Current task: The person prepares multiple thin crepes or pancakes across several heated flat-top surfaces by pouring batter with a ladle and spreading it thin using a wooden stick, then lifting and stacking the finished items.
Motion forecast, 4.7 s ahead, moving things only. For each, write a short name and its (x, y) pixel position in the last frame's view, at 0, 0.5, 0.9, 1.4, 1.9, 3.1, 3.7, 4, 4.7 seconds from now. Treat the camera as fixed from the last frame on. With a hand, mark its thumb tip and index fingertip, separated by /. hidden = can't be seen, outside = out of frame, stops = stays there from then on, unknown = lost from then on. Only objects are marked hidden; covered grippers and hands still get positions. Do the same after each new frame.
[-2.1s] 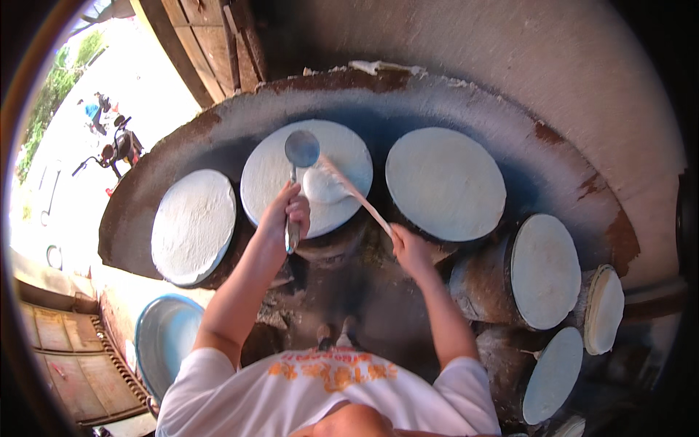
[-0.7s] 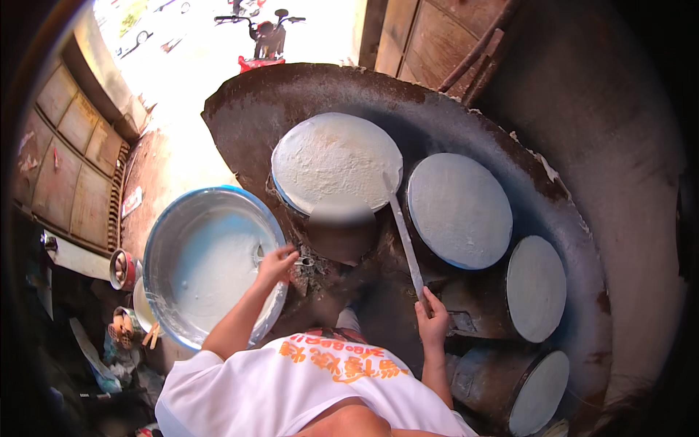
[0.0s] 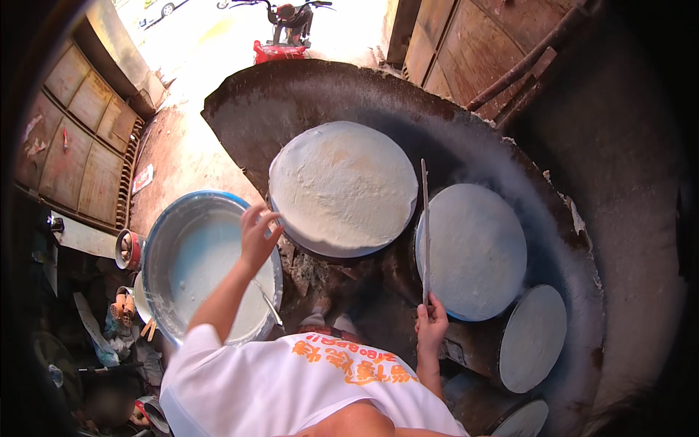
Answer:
metal ladle: (265, 299) (244, 298) (253, 271) (253, 271) (253, 271) hidden hidden hidden hidden
long flat wooden stick: (425, 235) (403, 206) (416, 214) (450, 224) (462, 177) (569, 369) (563, 407) (566, 399) (594, 395)
thin round crepe: (343, 188) (343, 188) (343, 188) (362, 163) (362, 195) (527, 331) (550, 336) (564, 331) hidden
thin round crepe: (533, 339) (533, 339) (533, 339) (533, 339) (533, 339) hidden hidden (556, 333) (602, 355)
left hand: (279, 236)/(271, 220) (258, 301)/(248, 298) (293, 248)/(297, 224) (318, 176)/(322, 172) (315, 241)/(322, 238) (496, 355)/(507, 357) (545, 346)/(551, 347) (580, 325)/(585, 322) (629, 371)/(633, 370)
right hand: (420, 306)/(426, 295) (403, 288)/(412, 274) (409, 289)/(418, 276) (432, 292)/(440, 281) (408, 227)/(411, 238) (538, 382)/(535, 389) (525, 415)/(519, 421) (535, 410)/(530, 416) (572, 398)/(567, 397)

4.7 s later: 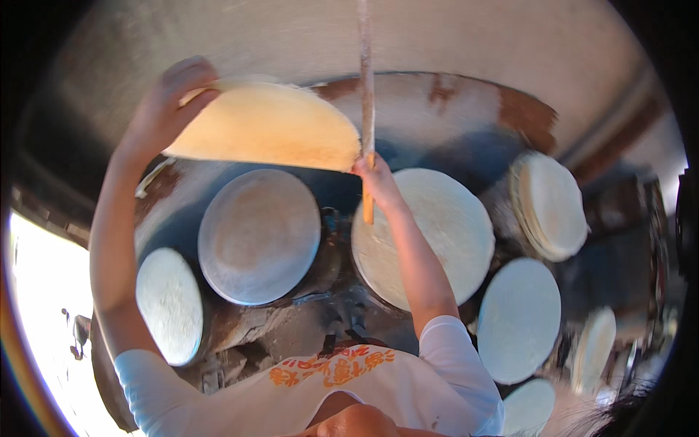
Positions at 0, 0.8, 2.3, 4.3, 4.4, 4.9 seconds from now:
long flat wooden stick: (367, 104) (625, 234) (476, 148) (596, 392) (595, 394) (526, 329)
thin round crepe: (264, 128) (569, 189) (552, 200) stops
thin round crepe: (426, 237) (426, 237) (426, 237) (598, 350) (599, 353) hidden
left hand: (209, 96)/(206, 84) (646, 177)/(661, 177) (398, 162)/(401, 149) (574, 329)/(577, 330) (571, 328)/(575, 328) (381, 417)/(377, 404)
right hand: (353, 161)/(356, 166) (582, 238)/(588, 246) (485, 214)/(491, 214) (578, 388)/(584, 380) (578, 389)/(585, 381) (477, 382)/(475, 381)

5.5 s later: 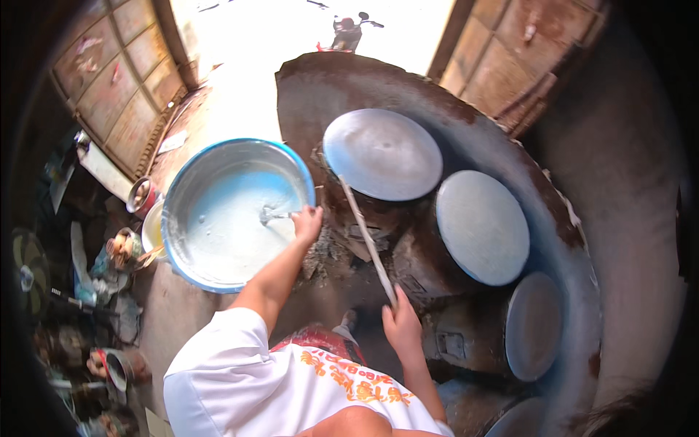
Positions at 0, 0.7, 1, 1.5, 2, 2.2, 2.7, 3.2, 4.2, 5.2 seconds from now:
metal ladle: (280, 215) (258, 211) (270, 215) (237, 150) (212, 120) (211, 141) (332, 142) (571, 341) hidden (563, 277)
long flat wooden stick: (368, 243) (291, 202) (288, 218) (271, 195) (270, 165) (289, 175) (355, 205) (490, 362) hidden hidden
left hand: (316, 216)/(307, 214) (261, 222)/(258, 212) (276, 221)/(272, 216) (236, 157)/(234, 166) (201, 127)/(193, 145) (206, 161)/(196, 179) (316, 159)/(319, 155) (569, 338)/(560, 339) (545, 327)/(555, 319) (536, 282)/(539, 287)
right hand: (388, 305)/(391, 289) (321, 229)/(314, 219) (306, 241)/(304, 230) (289, 223)/(284, 207) (291, 199)/(283, 184) (305, 226)/(295, 209) (354, 258)/(353, 239) (445, 389)/(461, 391) (507, 371)/(518, 369) (518, 362)/(529, 358)

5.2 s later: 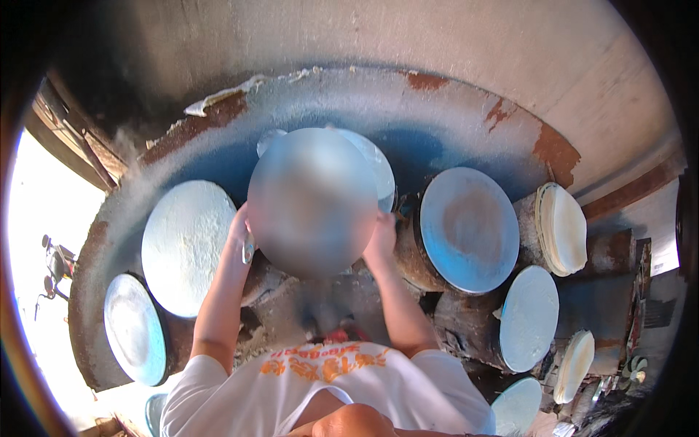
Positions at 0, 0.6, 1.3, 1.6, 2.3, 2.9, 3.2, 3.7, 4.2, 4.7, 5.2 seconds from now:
metal ladle: (265, 147) (251, 201) (241, 200) (235, 215) (259, 256) (264, 241) (209, 250) (206, 271) (269, 252) (323, 218) (322, 210)
long flat wooden stick: hidden (308, 185) (332, 165) (333, 174) (345, 187) (354, 214) (279, 244) (319, 258) (326, 237) (409, 226) (367, 224)
left hand: (258, 198)/(266, 191) (249, 223)/(258, 244) (266, 220)/(238, 206) (266, 235)/(234, 222) (283, 295)/(258, 274) (289, 292)/(265, 259) (237, 298)/(215, 262) (229, 318)/(211, 279) (293, 293)/(275, 254) (326, 251)/(317, 217) (325, 209)/(320, 216)
right hand: (365, 225)/(365, 209) (356, 209)/(344, 199) (369, 173)/(358, 168) (373, 182)/(359, 177) (394, 193)/(377, 190) (387, 275)/(383, 261) (279, 268)/(282, 263) (322, 276)/(325, 269) (360, 273)/(358, 261) (409, 267)/(412, 254) (398, 262)/(398, 252)

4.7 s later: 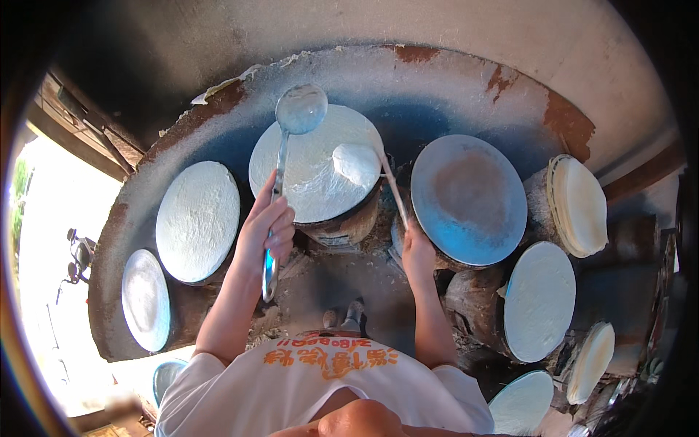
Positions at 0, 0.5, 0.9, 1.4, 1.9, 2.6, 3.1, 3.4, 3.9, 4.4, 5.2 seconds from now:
metal ladle: (281, 175) (290, 173) (292, 215) (244, 173) (510, 218) (498, 174) (481, 168) (452, 154) (448, 160) (452, 165) (425, 173)
long flat wooden stick: (393, 191) (350, 191) (298, 194) (318, 250) (498, 260) (514, 233) (507, 201) (498, 183) (481, 174) (474, 172) (456, 173)
left hand: (281, 204)/(279, 176) (292, 172)/(288, 178) (296, 215)/(290, 229) (243, 175)/(239, 180) (503, 207)/(492, 216) (493, 188)/(493, 177) (477, 183)/(477, 167) (445, 157)/(435, 167) (436, 166)/(441, 180) (450, 186)/(447, 167) (435, 213)/(412, 185)
right hand: (396, 234)/(399, 221) (384, 229)/(384, 219) (341, 238)/(345, 223) (354, 285)/(354, 271) (471, 284)/(483, 272) (482, 268)/(494, 258) (482, 245)/(489, 232) (474, 238)/(481, 224) (477, 231)/(481, 216) (490, 220)/(487, 205) (490, 208)/(483, 200)

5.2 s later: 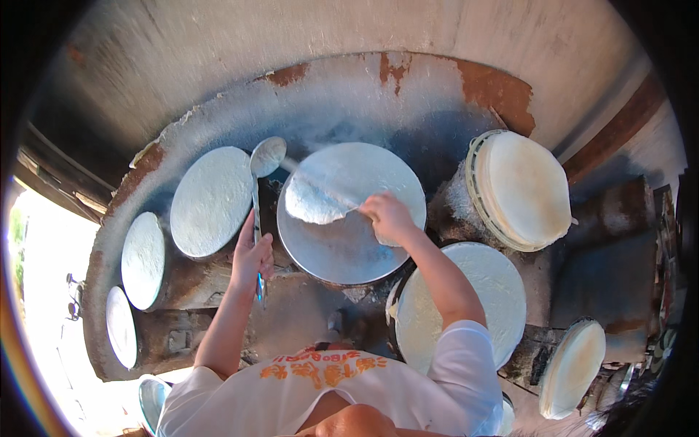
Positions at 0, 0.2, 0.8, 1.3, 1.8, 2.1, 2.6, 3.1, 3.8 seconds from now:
metal ladle: (257, 202) (248, 229) (273, 273) (210, 224) (167, 233) (174, 228) (244, 225) (310, 223) (309, 209)
long flat wooden stick: (328, 188) (325, 222) (354, 243) (277, 233) (321, 270) (312, 277) (317, 261) (414, 240) (375, 251)
left hand: (266, 239)/(252, 215) (262, 256)/(249, 231) (280, 305)/(273, 279) (205, 262)/(208, 227) (170, 276)/(174, 238) (178, 275)/(180, 238) (242, 278)/(248, 236) (292, 272)/(299, 232) (313, 210)/(316, 201)
right hand: (379, 217)/(368, 209) (382, 233)/(371, 228) (406, 266)/(394, 258) (281, 268)/(288, 259) (307, 287)/(317, 283) (302, 307)/(310, 298) (347, 308)/(346, 299) (388, 289)/(399, 276) (375, 296)/(382, 284)

